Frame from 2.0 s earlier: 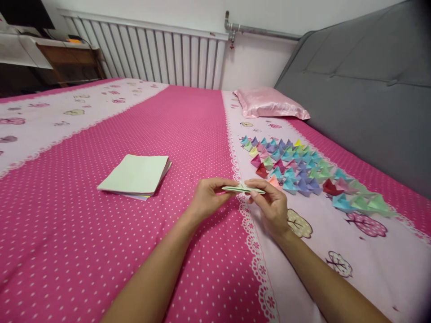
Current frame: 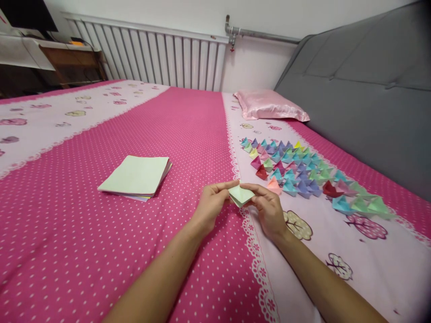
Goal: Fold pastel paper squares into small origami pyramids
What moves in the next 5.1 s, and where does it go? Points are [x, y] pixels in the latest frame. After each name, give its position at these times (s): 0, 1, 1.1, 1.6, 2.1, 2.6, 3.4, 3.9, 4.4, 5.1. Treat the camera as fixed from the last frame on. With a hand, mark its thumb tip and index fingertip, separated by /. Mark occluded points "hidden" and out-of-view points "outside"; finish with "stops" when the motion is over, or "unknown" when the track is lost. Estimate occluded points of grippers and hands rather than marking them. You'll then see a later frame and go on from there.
pale green folded origami paper: [240, 195] [229, 203] stops
left hand: [232, 194]/[242, 181] [226, 205]/[225, 196] [227, 204]/[225, 191] [225, 209]/[222, 199] [220, 205]/[225, 206] [221, 202]/[224, 208] [221, 196]/[225, 202] [222, 195]/[223, 200] stops
right hand: [251, 197]/[242, 187] [234, 206]/[227, 194] [235, 207]/[227, 193] [236, 208]/[233, 205] [238, 206]/[234, 204] [237, 202]/[233, 203] [238, 199]/[234, 196] [236, 198]/[231, 197] [233, 199]/[231, 196] [240, 201]/[231, 194]

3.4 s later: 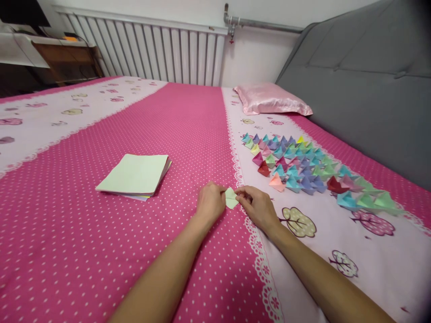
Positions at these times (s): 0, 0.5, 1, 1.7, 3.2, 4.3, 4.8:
left hand: [222, 194]/[226, 200] [223, 192]/[224, 198] [227, 195]/[225, 197] [224, 196]/[226, 195] [233, 196]/[233, 192] [238, 194]/[239, 195] [238, 192]/[238, 192]

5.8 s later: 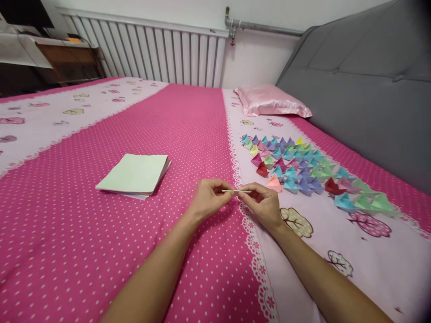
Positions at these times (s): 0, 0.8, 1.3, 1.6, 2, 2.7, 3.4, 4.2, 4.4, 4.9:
left hand: [235, 194]/[237, 193] [236, 197]/[239, 190] [235, 189]/[238, 194] [234, 189]/[237, 193] [234, 189]/[237, 191] [256, 206]/[255, 202] [250, 198]/[246, 199] [248, 201]/[238, 208] [250, 204]/[239, 209] [244, 197]/[237, 202]

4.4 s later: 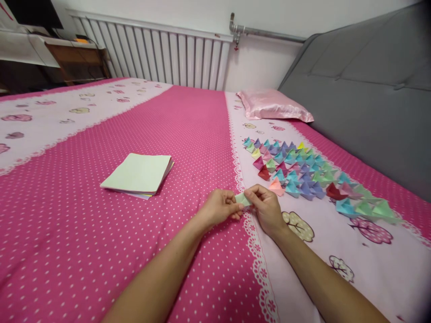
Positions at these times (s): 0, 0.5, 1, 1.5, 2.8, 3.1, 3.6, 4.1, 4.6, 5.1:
pale green folded origami paper: [242, 199] [239, 191] [236, 194] [234, 195] [231, 200] stops
left hand: [252, 206]/[241, 211] [247, 199]/[240, 203] [234, 190]/[236, 191] [236, 197]/[236, 195] [220, 195]/[225, 195] [218, 196]/[223, 194] [223, 195]/[227, 197] [226, 201]/[229, 206] [228, 200]/[227, 202] [226, 201]/[227, 203]
right hand: [244, 191]/[247, 198] [242, 192]/[240, 192] [237, 195]/[236, 195] [237, 197]/[236, 192] [240, 200]/[241, 199] [244, 203]/[242, 200] [245, 202]/[238, 198] [237, 208]/[227, 203] [239, 203]/[233, 202] [239, 203]/[231, 198]

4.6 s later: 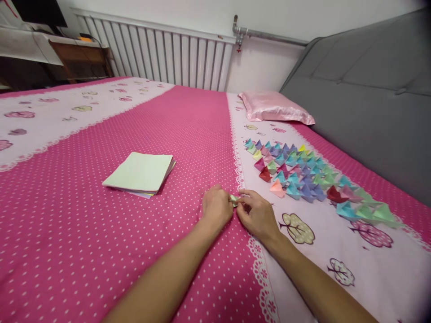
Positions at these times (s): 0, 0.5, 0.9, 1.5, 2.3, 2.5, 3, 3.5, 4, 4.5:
pale green folded origami paper: [234, 200] [234, 203] [235, 202] [234, 204] [235, 204] [234, 203] [234, 202] [238, 193] [338, 207] [348, 216]
left hand: [229, 200]/[228, 203] [227, 201]/[228, 203] [229, 201]/[231, 205] [225, 200]/[226, 203] [225, 197]/[229, 201] [226, 200]/[229, 204] [211, 186]/[213, 176] [215, 187]/[217, 182] [207, 207]/[211, 204] [190, 266]/[197, 258]
right hand: [240, 204]/[234, 202] [240, 204]/[232, 198] [240, 205]/[235, 205] [239, 203]/[234, 206] [239, 202]/[236, 206] [239, 203]/[237, 206] [245, 209]/[237, 199] [247, 201]/[241, 200] [345, 216]/[335, 212] [361, 246]/[367, 223]

